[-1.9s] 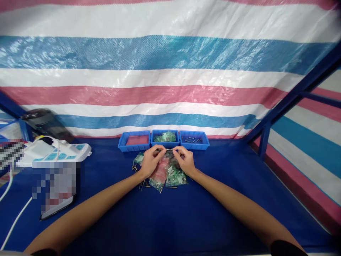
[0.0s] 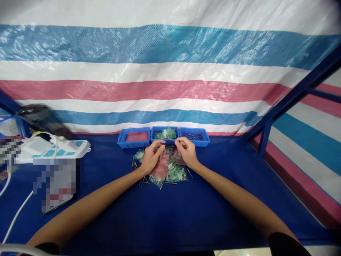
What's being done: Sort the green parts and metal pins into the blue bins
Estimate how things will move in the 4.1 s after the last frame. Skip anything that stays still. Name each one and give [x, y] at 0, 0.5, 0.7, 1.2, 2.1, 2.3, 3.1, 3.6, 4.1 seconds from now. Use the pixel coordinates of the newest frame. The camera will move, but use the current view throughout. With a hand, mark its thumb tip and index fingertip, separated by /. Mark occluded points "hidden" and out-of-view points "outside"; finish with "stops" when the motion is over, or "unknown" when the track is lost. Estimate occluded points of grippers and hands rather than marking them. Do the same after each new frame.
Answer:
thin metal pin: [173, 141] [188, 131] hidden hidden hidden hidden hidden hidden hidden
thin metal pin: hidden [189, 158] [189, 158] [189, 157] [169, 148] stops
right hand: [176, 141]/[176, 142] [191, 129]/[190, 131] [182, 143]/[179, 145] [191, 159]/[191, 158] [171, 148]/[170, 148] stops

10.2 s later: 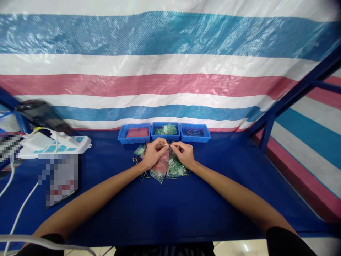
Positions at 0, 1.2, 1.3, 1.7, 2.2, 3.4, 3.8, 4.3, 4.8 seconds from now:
left hand: [169, 146]/[166, 145] [164, 141]/[166, 144] [164, 141]/[166, 144] [165, 143]/[166, 142] [164, 141]/[161, 151] [168, 145]/[166, 144] [168, 144]/[167, 145] [167, 144]/[167, 144] [166, 143]/[165, 143]

